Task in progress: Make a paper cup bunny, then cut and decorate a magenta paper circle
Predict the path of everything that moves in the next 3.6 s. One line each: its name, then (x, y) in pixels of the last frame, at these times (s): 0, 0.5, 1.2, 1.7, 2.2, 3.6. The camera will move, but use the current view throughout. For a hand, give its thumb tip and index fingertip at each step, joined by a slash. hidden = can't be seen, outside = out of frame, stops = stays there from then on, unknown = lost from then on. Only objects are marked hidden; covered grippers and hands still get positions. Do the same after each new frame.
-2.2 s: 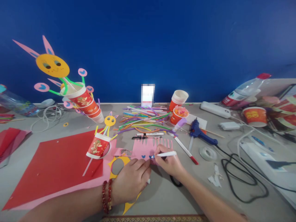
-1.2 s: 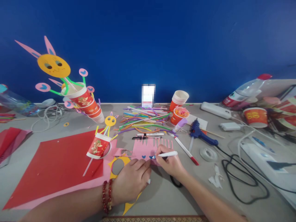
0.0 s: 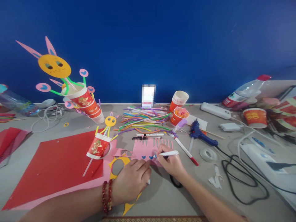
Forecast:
white marker with blue tip: (168, 154) (168, 153) (169, 153) (176, 159) (175, 181) (187, 175)
white marker cap: (148, 182) (149, 182) (149, 182) (148, 181) (146, 177) (176, 179)
left hand: (149, 181)/(150, 171) (150, 181)/(150, 170) (149, 181)/(150, 170) (148, 180)/(151, 171) (145, 175)/(149, 175) (179, 177)/(177, 172)
right hand: (158, 154)/(160, 158) (158, 154)/(160, 158) (158, 153)/(161, 158) (164, 155)/(164, 157) (160, 179)/(161, 182) (179, 166)/(172, 179)

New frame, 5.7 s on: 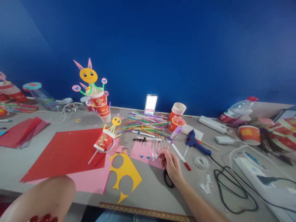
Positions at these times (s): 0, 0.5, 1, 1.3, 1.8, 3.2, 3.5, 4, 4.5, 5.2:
small paper cup bunny with yellow arms and straw: (104, 141) (104, 141) (104, 141) (105, 139) (120, 148) (111, 138) stops
right hand: (165, 150)/(159, 160) (163, 151)/(158, 160) (164, 151)/(159, 160) (161, 151)/(158, 159) (154, 156)/(152, 158) (153, 161)/(149, 158) (153, 161)/(149, 158) (153, 160)/(150, 159) stops

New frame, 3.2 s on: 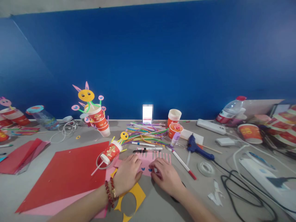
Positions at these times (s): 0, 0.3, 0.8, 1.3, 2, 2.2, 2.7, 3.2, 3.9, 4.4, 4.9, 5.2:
left hand: (143, 171)/(142, 168) (143, 169)/(143, 167) (142, 169)/(143, 167) (139, 169)/(143, 169) (143, 172)/(146, 172) (143, 176)/(147, 174) (145, 174)/(147, 175) (144, 174)/(146, 175) (146, 177)/(148, 175) (137, 167)/(142, 168) (141, 171)/(142, 167) (141, 171)/(141, 169)

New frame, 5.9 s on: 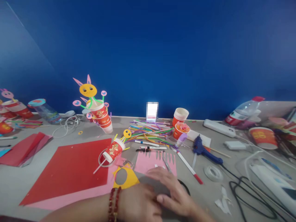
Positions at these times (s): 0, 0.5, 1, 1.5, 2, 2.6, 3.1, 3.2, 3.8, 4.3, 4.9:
thin white double-sided tape roll: (106, 159) (106, 159) (106, 159) (108, 158) (106, 158) (101, 179) (149, 163) (150, 161) (145, 161) stops
left hand: (162, 219)/(154, 218) (149, 194)/(151, 194) (131, 196)/(138, 182) (100, 158)/(103, 154) (101, 163)/(105, 160) (93, 180)/(95, 180) (150, 177)/(151, 179) (151, 176)/(152, 177) (146, 174)/(148, 175) (147, 174)/(150, 174) (144, 172)/(148, 174)
right hand: (157, 200)/(147, 178) (172, 164)/(169, 169) (161, 171)/(161, 177) (152, 184)/(151, 186) (156, 179)/(154, 182) (156, 180)/(153, 183) (157, 175)/(159, 165) (158, 174)/(160, 167) (155, 173)/(153, 169) (154, 171)/(154, 171) (152, 173)/(152, 174)

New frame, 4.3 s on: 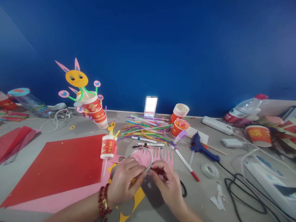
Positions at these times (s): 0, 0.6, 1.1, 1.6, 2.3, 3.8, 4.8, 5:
thin white double-sided tape roll: (142, 160) (141, 160) (142, 161) (135, 153) (135, 156) (138, 159) (140, 159) (141, 160)
left hand: (144, 173)/(146, 174) (141, 171)/(144, 174) (142, 170)/(142, 180) (137, 164)/(139, 167) (138, 166)/(139, 171) (141, 169)/(143, 173) (144, 170)/(142, 176) (146, 172)/(143, 177)
right hand: (152, 170)/(152, 171) (150, 173)/(149, 173) (151, 174)/(150, 179) (158, 158)/(159, 163) (151, 165)/(151, 169) (158, 164)/(150, 162) (150, 171)/(148, 169) (152, 169)/(150, 170)

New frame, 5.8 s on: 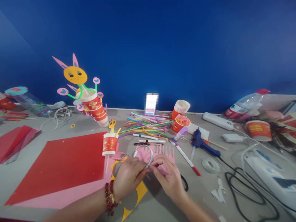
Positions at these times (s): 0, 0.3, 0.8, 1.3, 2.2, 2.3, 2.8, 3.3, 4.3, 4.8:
thin white double-sided tape roll: (143, 157) (143, 156) (143, 157) (144, 156) (134, 147) (134, 147) (134, 149) (134, 149) (136, 150) (137, 150)
left hand: (148, 168)/(145, 173) (143, 167)/(145, 173) (142, 167)/(143, 174) (138, 161)/(137, 171) (135, 155)/(132, 163) (134, 154)/(133, 162) (135, 157)/(136, 163) (135, 156)/(135, 163) (138, 158)/(137, 164) (138, 159)/(139, 162)
right hand: (153, 165)/(153, 168) (154, 168)/(153, 171) (152, 169)/(150, 170) (158, 169)/(156, 172) (153, 163)/(152, 166) (151, 166)/(147, 168) (149, 163)/(144, 165) (148, 163)/(144, 165) (147, 163)/(143, 164) (148, 165)/(144, 166)

